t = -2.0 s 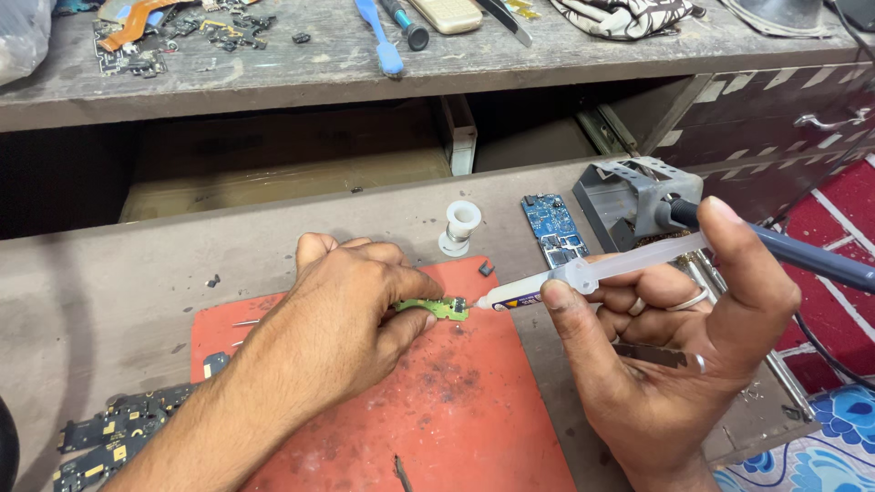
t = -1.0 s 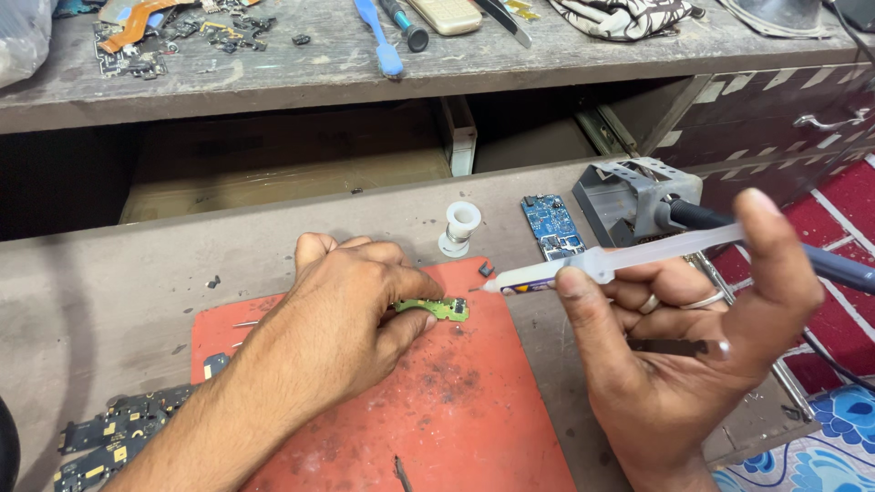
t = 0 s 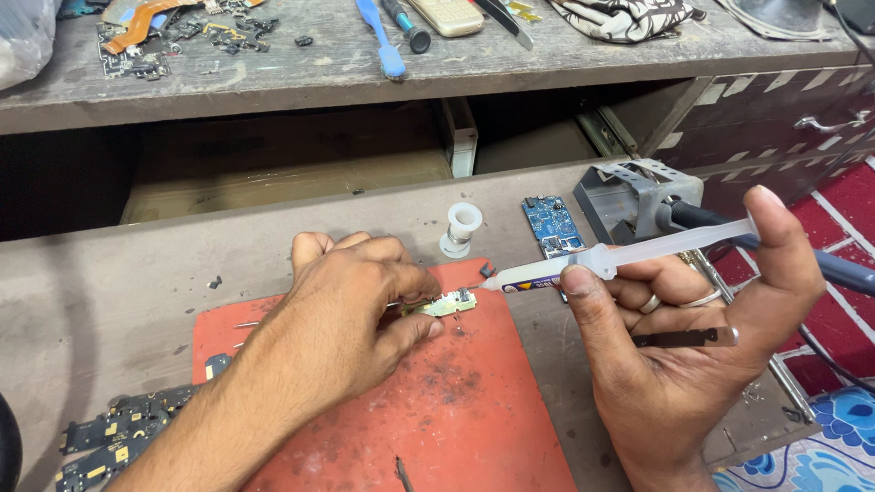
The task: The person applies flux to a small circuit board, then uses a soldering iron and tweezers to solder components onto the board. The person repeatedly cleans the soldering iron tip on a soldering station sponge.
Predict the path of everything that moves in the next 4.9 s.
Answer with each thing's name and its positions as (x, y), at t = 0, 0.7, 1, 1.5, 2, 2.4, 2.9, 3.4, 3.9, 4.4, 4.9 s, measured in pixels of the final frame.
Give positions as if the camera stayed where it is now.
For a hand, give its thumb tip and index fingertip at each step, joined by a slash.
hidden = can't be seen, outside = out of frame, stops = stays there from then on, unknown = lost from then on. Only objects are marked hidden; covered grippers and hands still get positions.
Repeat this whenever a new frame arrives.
white flux syringe: (599, 261) (610, 261) (592, 263) (542, 265) (391, 251) (458, 261) stops
black tweezers: (673, 338) (689, 342) (678, 335) (664, 350) (660, 258) (540, 260) (506, 249) (508, 158) (672, 193) (663, 179) (657, 177)
blue soldering iron: (829, 268) (829, 268) (829, 268) (829, 268) (829, 268) (829, 268) (829, 268) (829, 268) outside outside (830, 296)
left hand: (440, 332)/(432, 307) (437, 322)/(427, 314) (420, 272)/(447, 247) (445, 290)/(503, 231) (350, 271)/(368, 240) (435, 272)/(442, 235) (503, 249)/(513, 254) (535, 182)/(549, 179) (665, 204)/(686, 181) (649, 205)/(652, 184) (642, 202)/(643, 182)
right hand: (586, 276)/(747, 208) (595, 278)/(761, 223) (582, 274)/(734, 212) (525, 280)/(728, 176) (632, 269)/(643, 231) (521, 293)/(505, 241) (520, 291)/(516, 265) (726, 267)/(734, 278) (796, 235)/(802, 216) (818, 310)/(797, 307) (710, 258)/(711, 242)

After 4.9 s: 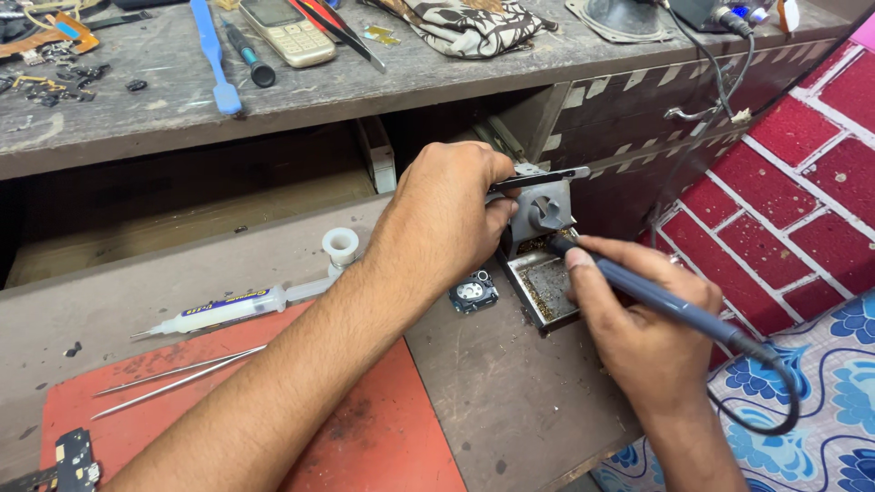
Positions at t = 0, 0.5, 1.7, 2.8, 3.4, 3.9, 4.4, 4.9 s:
black tweezers: (522, 180) (522, 180) (521, 181) (518, 191) (299, 211) (316, 229) (346, 246) (352, 254)
blue soldering iron: (640, 288) (664, 280) (656, 289) (685, 311) (536, 304) (516, 314) stops
white solder wire spool: (339, 250) (339, 250) (339, 250) (339, 250) (339, 250) (340, 252) (367, 271) (372, 276)
left hand: (513, 206)/(510, 186) (510, 206)/(508, 185) (512, 207)/(512, 184) (510, 214)/(510, 190) (332, 267)/(313, 194) (336, 260)/(336, 224) (360, 270)/(370, 219) (366, 277)/(376, 227)
right hand: (578, 254)/(581, 238) (588, 250)/(575, 249) (591, 245)/(580, 236) (635, 260)/(613, 254) (523, 277)/(493, 260) (514, 278)/(486, 273) (519, 274)/(499, 274) (515, 274)/(498, 277)

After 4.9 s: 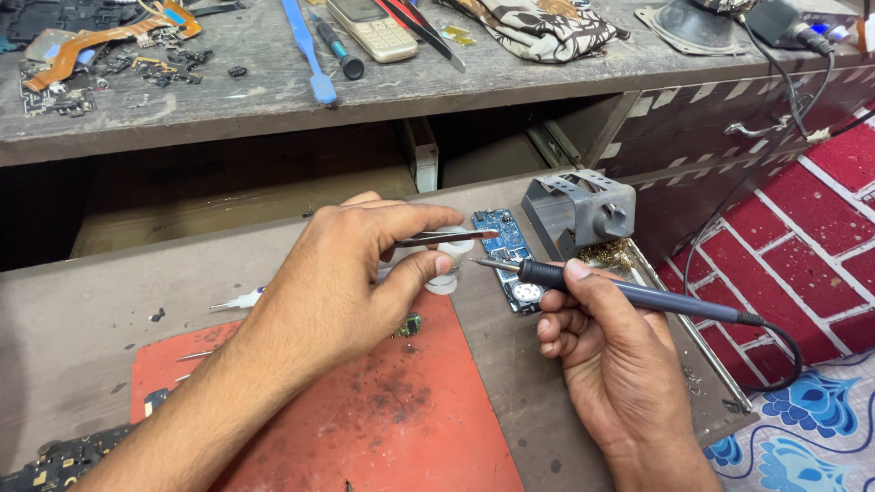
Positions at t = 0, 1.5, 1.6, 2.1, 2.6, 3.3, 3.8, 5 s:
black tweezers: (432, 239) (352, 182) (347, 216) (324, 250) (361, 273) stops
blue soldering iron: (630, 292) (624, 298) (618, 301) (591, 341) (589, 351) (580, 350) (576, 350) (573, 354)
white solder wire spool: (448, 261) (397, 225) stops
left hand: (445, 262)/(455, 215) (340, 231)/(370, 204) (348, 256)/(373, 231) (351, 296)/(349, 258) (384, 310)/(381, 297) stops
right hand: (581, 270)/(561, 272) (574, 278)/(544, 273) (568, 284)/(539, 274) (515, 326)/(502, 297) (497, 335)/(492, 319) (488, 336)/(486, 330) (484, 339)/(484, 333) (483, 346)/(484, 334)

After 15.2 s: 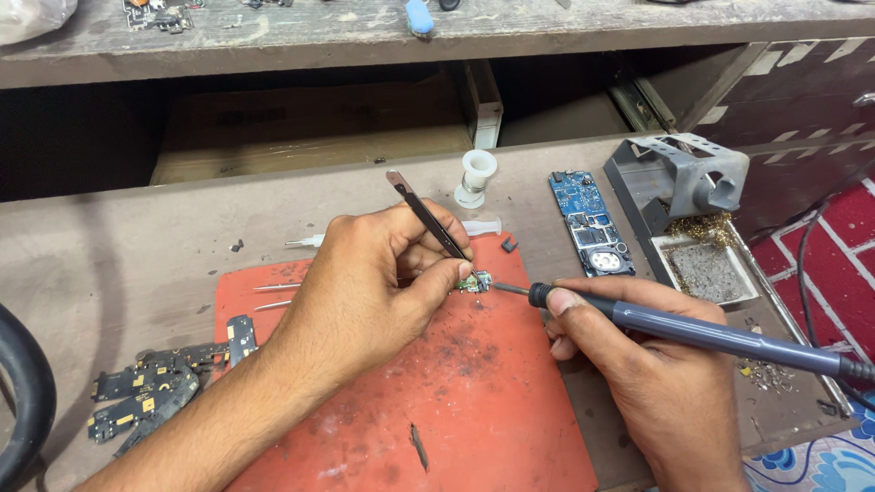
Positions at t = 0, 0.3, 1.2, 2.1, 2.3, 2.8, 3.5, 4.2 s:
small green circuit board: (472, 283) (472, 283) (472, 283) (472, 283) (472, 283) hidden hidden (497, 278)
black tweezers: (433, 225) (434, 226) (435, 229) (430, 211) (424, 186) (508, 244) (519, 252) (469, 232)
blue soldering iron: (659, 323) (659, 323) (658, 324) (673, 321) (677, 320) (707, 317) stops
left hand: (457, 267)/(457, 258) (458, 267)/(460, 258) (461, 270)/(461, 261) (455, 256)/(457, 244) (422, 234)/(447, 218) (485, 270)/(495, 241) (491, 274)/(496, 262) (474, 254)/(458, 261)
right hand: (563, 300)/(553, 288) (563, 300)/(553, 288) (559, 300)/(549, 288) (577, 294)/(567, 278) (581, 292)/(571, 275) (617, 272)/(602, 263) stops

